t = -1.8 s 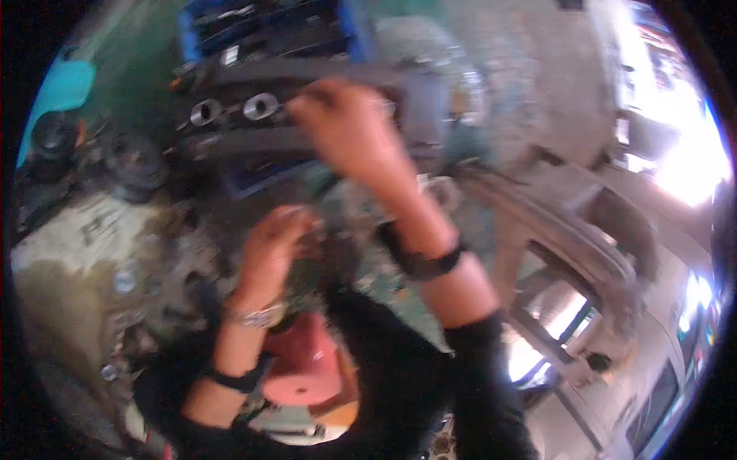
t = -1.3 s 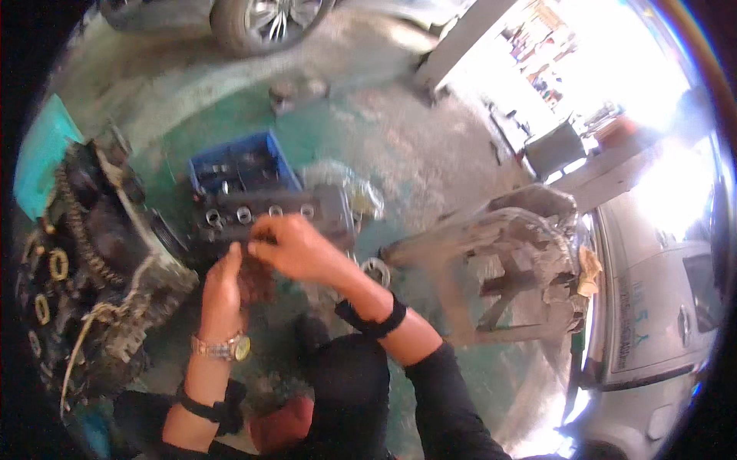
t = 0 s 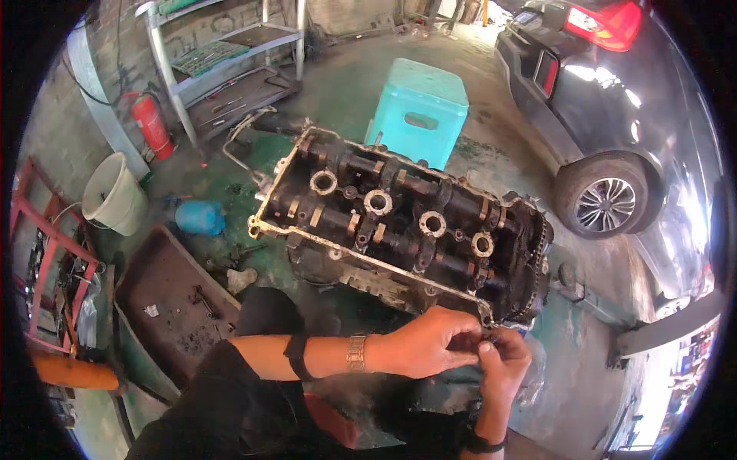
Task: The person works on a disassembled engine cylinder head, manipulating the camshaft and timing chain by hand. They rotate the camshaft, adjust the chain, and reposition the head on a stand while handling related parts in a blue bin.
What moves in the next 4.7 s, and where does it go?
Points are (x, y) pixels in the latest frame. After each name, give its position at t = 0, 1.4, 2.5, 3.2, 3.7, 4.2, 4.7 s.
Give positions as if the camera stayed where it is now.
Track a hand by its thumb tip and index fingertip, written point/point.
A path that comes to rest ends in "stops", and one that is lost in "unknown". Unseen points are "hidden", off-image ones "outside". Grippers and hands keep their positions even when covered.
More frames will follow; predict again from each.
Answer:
dark camshaft cap bolt: (485, 335) (496, 327) (508, 304) (453, 271) (449, 267) (448, 268) hidden
left hand: (473, 359)/(470, 344) (473, 332)/(473, 322) (465, 348)/(469, 325) (449, 355)/(446, 333) (454, 350)/(449, 327) (450, 349)/(444, 334) (447, 348)/(453, 329)
right hand: (480, 346)/(488, 338) (513, 338)/(516, 318) (518, 315)/(529, 303) (458, 278)/(466, 265) (457, 274)/(464, 262) (437, 271)/(450, 262) (424, 273)/(441, 266)

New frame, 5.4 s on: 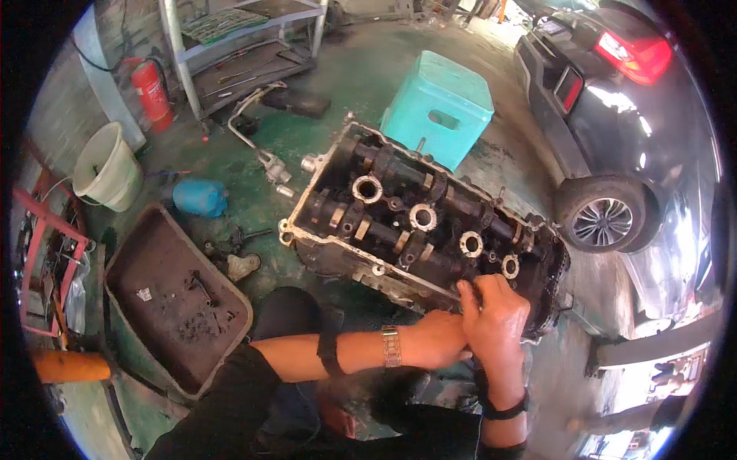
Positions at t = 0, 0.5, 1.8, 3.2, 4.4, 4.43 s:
left hand: (464, 355)/(468, 340) (465, 354)/(466, 340) (467, 355)/(464, 340) (441, 340)/(448, 327) stops
right hand: (465, 286)/(477, 290) (468, 293)/(477, 284) (464, 291)/(475, 283) (427, 278)/(437, 271) stops

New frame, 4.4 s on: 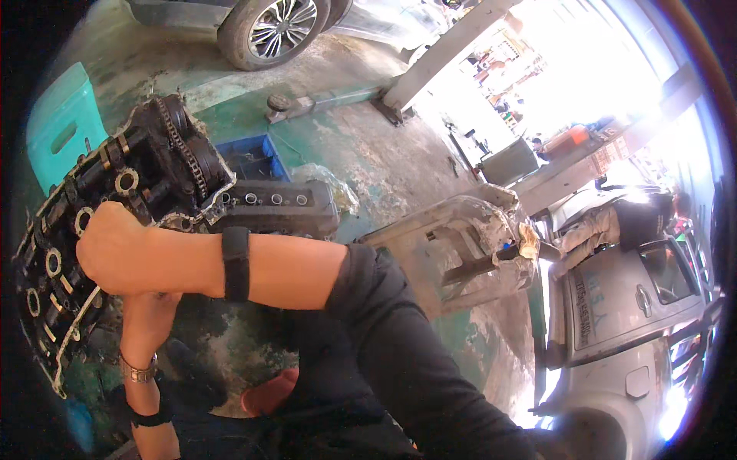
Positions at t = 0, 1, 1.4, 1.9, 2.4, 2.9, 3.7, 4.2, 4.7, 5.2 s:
left hand: (177, 286)/(174, 274) (178, 287)/(172, 269) (178, 284)/(173, 267) (180, 283)/(171, 257) (182, 276)/(170, 243) (200, 272)/(183, 249) (115, 248)/(101, 252) (119, 253)/(102, 258) (108, 260)/(99, 261) (110, 261)/(99, 263)
right hand: (111, 274)/(113, 266) (110, 270)/(109, 259) (112, 270)/(113, 257) (110, 269)/(113, 254) (111, 259)/(108, 247) (115, 258)/(117, 233) (153, 212)/(158, 212) (165, 217)/(164, 198) (149, 214)/(158, 204) (150, 214)/(157, 204)

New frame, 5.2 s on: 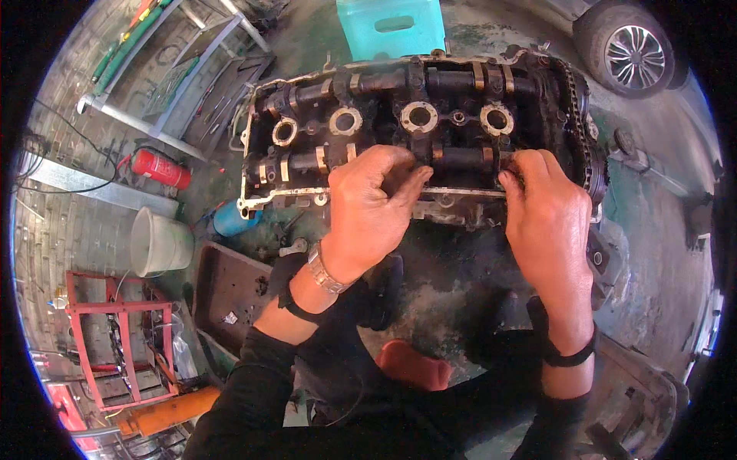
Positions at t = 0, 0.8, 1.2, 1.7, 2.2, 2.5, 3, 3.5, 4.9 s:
small metal socket: (510, 168) (510, 169) (511, 162) (509, 158) hidden hidden hidden hidden (593, 123)
left hand: (423, 173)/(410, 166) (425, 173)/(410, 168) (426, 173)/(414, 164) (424, 168)/(411, 162) (423, 166)/(406, 159) (406, 164)/(398, 159) (421, 194)/(420, 186) (451, 226)/(437, 216) (319, 149)/(312, 138)
right hand: (505, 173)/(519, 171) (510, 175)/(518, 167) (506, 171)/(520, 163) (507, 166)/(524, 169) (506, 168)/(519, 160) (493, 173)/(511, 166) (480, 173)/(489, 173) (438, 176)/(442, 160) (599, 143)/(606, 116)

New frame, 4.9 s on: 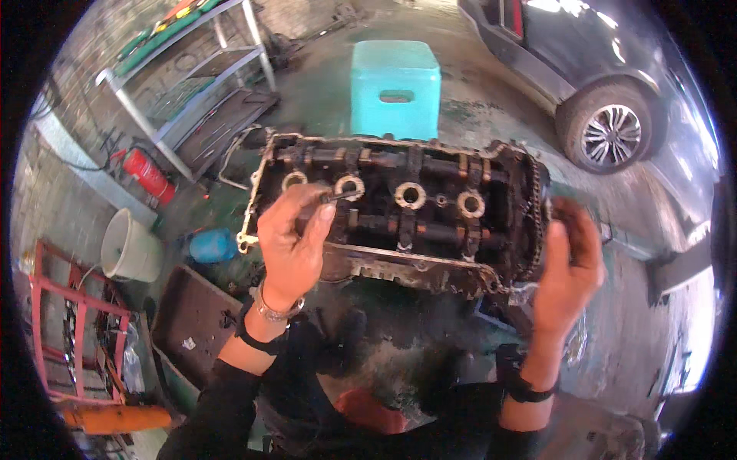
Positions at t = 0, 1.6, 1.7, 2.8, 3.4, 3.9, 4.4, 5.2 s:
dark camshaft cap bolt: (339, 195) (328, 227) (328, 228) (334, 222) (330, 223) (334, 223) (333, 224) (341, 228)
small metal socket: (548, 209) (551, 206) (551, 208) (582, 217) hidden hidden hidden hidden
left hand: (329, 208)/(324, 197) (328, 238)/(327, 225) (330, 237)/(330, 224) (339, 224)/(326, 220) (336, 231)/(331, 220) (339, 232)/(329, 223) (339, 232)/(328, 223) (347, 236)/(335, 223)
right hand: (551, 225)/(561, 203) (551, 216)/(566, 196) (551, 216)/(566, 196) (580, 227)/(594, 211) (578, 229)/(587, 215) (580, 230)/(589, 216) (576, 228)/(585, 214) (574, 227)/(579, 214)

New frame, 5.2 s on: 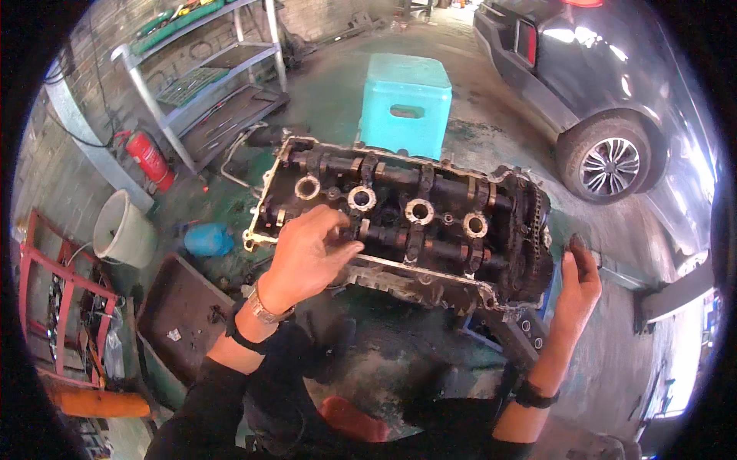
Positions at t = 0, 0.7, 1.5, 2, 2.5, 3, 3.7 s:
right hand: (568, 253)/(573, 241) (496, 273)/(505, 261) (484, 267)/(492, 262) (484, 265)/(496, 259) stops

